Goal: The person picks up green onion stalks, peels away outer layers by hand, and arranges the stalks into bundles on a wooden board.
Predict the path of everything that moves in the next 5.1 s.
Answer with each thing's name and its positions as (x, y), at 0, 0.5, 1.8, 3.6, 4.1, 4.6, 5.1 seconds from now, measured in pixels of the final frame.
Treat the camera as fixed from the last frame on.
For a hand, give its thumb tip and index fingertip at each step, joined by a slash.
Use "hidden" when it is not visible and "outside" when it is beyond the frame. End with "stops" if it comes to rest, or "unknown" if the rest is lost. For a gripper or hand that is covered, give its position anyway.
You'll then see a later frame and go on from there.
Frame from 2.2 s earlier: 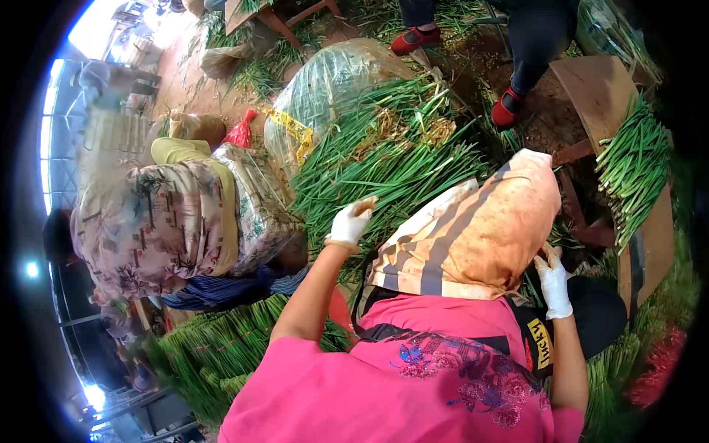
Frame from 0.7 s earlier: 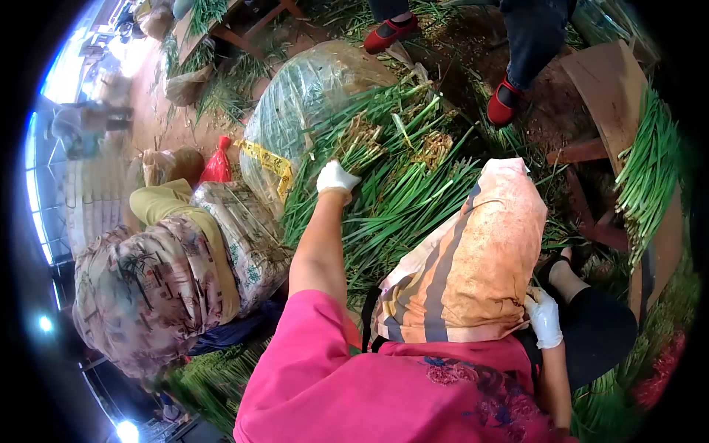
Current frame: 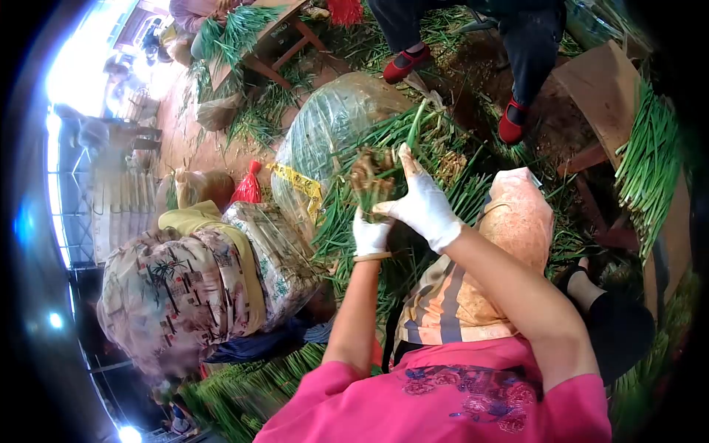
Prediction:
bunch of green onions: (379, 199) (401, 218) (454, 167) (576, 239) (503, 230) (489, 234) (482, 252)
left hand: (387, 206)/(379, 193) (403, 227)/(383, 203) (373, 221)/(388, 227) (513, 365)/(530, 327) (460, 325)/(465, 302) (464, 323)/(468, 296) (411, 313)/(440, 278)
right hand: (377, 208)/(409, 146) (404, 181)/(429, 164) (571, 90)/(550, 58) (683, 211)/(676, 179) (608, 269)/(614, 251) (590, 256)/(591, 250) (594, 224)/(588, 220)

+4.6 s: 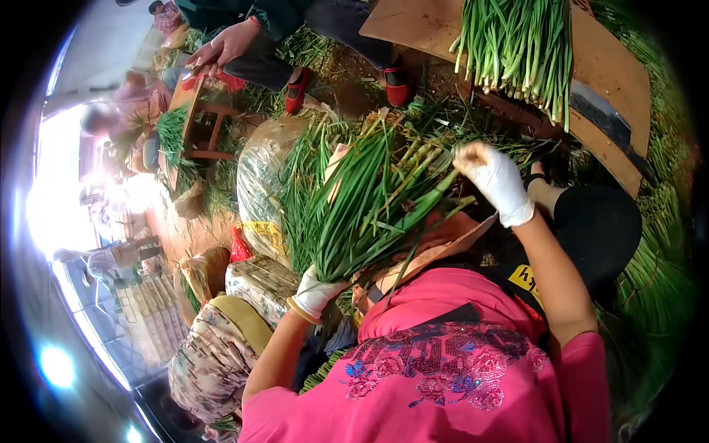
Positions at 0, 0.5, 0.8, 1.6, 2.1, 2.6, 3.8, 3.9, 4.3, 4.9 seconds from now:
bunch of green onions: (371, 199) (381, 216) (382, 225) (362, 233) (355, 231) (356, 248) (357, 226) (359, 227) (369, 231) (364, 228)
left hand: (352, 281)/(348, 258) (313, 287)/(315, 253) (298, 276)/(311, 242) (308, 285)/(305, 258) (300, 281)/(298, 248) (279, 276)/(296, 254) (340, 320)/(352, 293) (342, 318)/(350, 288) (347, 312)/(347, 293) (337, 312)/(351, 295)
right hand: (456, 164)/(463, 157) (474, 129)/(468, 130) (496, 129)/(490, 126) (641, 73)/(621, 55) (417, 205)/(432, 195) (489, 126)/(495, 128) (448, 162)/(447, 167) (425, 211)/(445, 205) (441, 179)/(437, 185) (463, 168)/(461, 166)

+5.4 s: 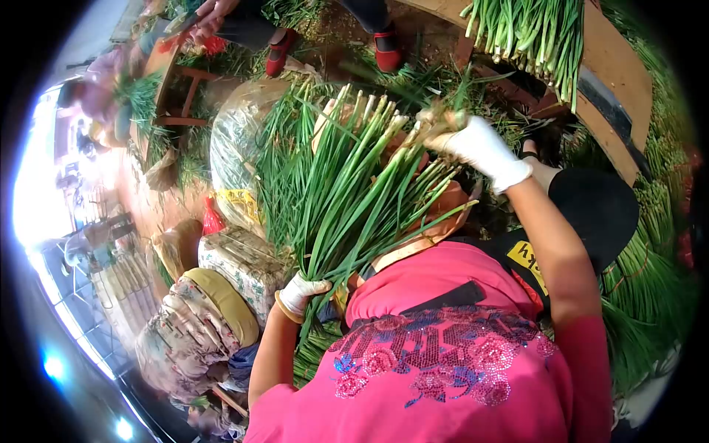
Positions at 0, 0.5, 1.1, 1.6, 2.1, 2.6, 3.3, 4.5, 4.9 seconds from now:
bunch of green onions: (354, 194) (359, 193) (357, 191) (343, 194) (354, 207) (363, 195) (359, 189) (365, 190) (369, 189)
left hand: (330, 285)/(343, 266) (331, 288)/(342, 264) (329, 283)/(335, 262) (326, 290)/(327, 273) (332, 298)/(330, 284) (331, 289)/(339, 260) (338, 280)/(343, 264) (338, 282)/(353, 273) (339, 283)/(354, 272)
right hand: (427, 133)/(426, 121) (430, 132)/(429, 120) (523, 132)/(524, 105) (367, 193)/(379, 201) (398, 145)/(405, 134) (463, 174)/(464, 161) (422, 207)/(448, 195) (435, 214)/(433, 213) (479, 165)/(466, 167)

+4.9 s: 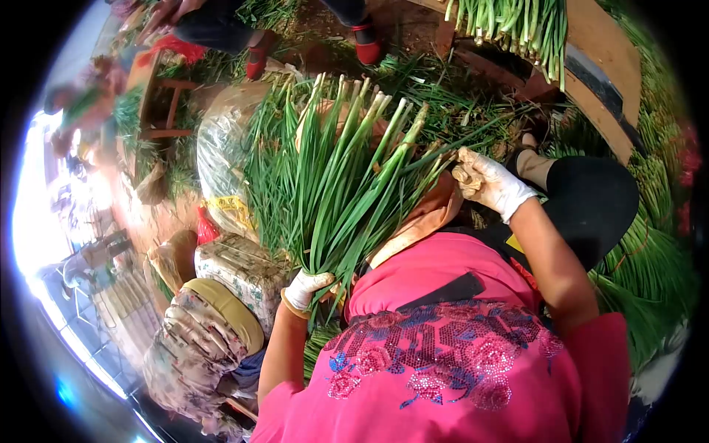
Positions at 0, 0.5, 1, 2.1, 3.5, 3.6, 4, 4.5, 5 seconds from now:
bunch of green onions: (352, 183) (348, 191) (342, 195) (338, 186) (352, 206) (351, 204) (338, 215) (330, 222) (357, 195)
left hand: (331, 277)/(346, 265) (326, 279)/(334, 266) (323, 287)/(325, 268) (322, 282)/(324, 266) (309, 279)/(310, 269) (310, 282)/(310, 271) (308, 285)/(306, 266) (216, 277)/(197, 234) (367, 205)/(355, 156)
right hand: (459, 149)/(447, 152) (466, 127)/(455, 125) (481, 122)/(466, 129) (364, 145)/(362, 104) (372, 133)/(379, 126) (420, 104)/(422, 101) (312, 171)/(323, 153) (374, 187)/(364, 165) (431, 131)/(436, 146)

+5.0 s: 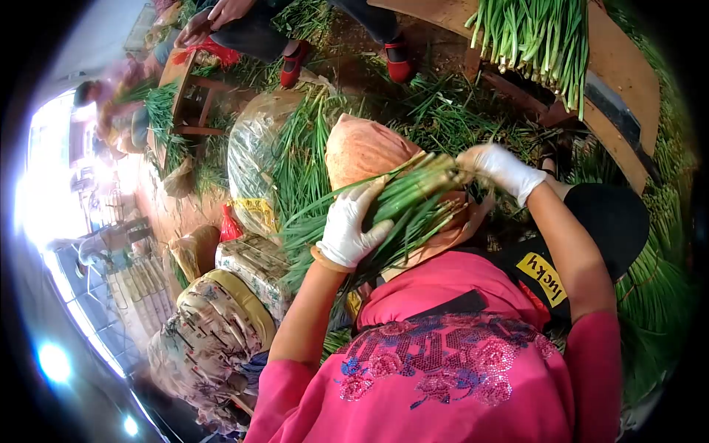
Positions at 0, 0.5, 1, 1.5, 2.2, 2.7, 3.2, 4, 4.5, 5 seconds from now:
bunch of green onions: (382, 216) (380, 213) (386, 197) (384, 205) (382, 207) (367, 204) (368, 209) (377, 203) (378, 205) (385, 202)
left hand: (391, 226)/(383, 180) (429, 247)/(400, 174) (382, 198)/(363, 158) (378, 180)/(361, 148) (384, 201)/(352, 146) (345, 171)/(330, 145) (357, 197)/(330, 162) (359, 189)/(336, 162) (375, 186)/(348, 150) (376, 179)/(351, 147)
right hand: (456, 160)/(460, 174) (429, 158)/(426, 166) (437, 124)/(435, 144) (431, 136)/(433, 138) (412, 133)/(410, 137) (520, 98)/(502, 91) (379, 201)/(380, 202) (418, 169)/(429, 142) (430, 133)/(425, 139) (515, 107)/(507, 105)

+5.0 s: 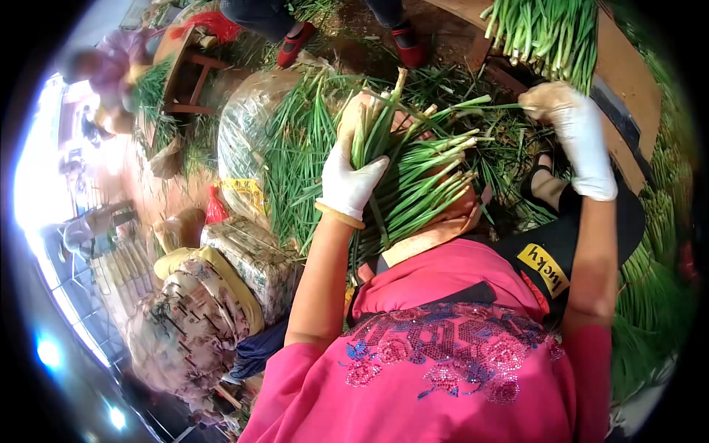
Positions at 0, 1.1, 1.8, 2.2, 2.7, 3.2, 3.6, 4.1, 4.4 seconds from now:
bunch of green onions: (393, 183) (375, 188) (365, 193) (375, 185) (376, 191) (380, 191) (374, 190) (367, 192) (365, 193)
left hand: (385, 158)/(362, 123) (356, 174)/(334, 147) (348, 190)/(319, 162) (358, 174)/(334, 144) (369, 166)/(339, 125) (387, 161)/(366, 120) (358, 151)/(358, 132) (342, 144)/(349, 131) (346, 140)/(348, 114)
right hand: (540, 96)/(528, 95) (436, 137)/(421, 127) (413, 118)/(401, 115) (506, 100)/(503, 90) (381, 121)/(382, 122) (377, 118)/(377, 130) (389, 110)/(383, 121) (379, 121)/(375, 122) (369, 120)/(365, 121)

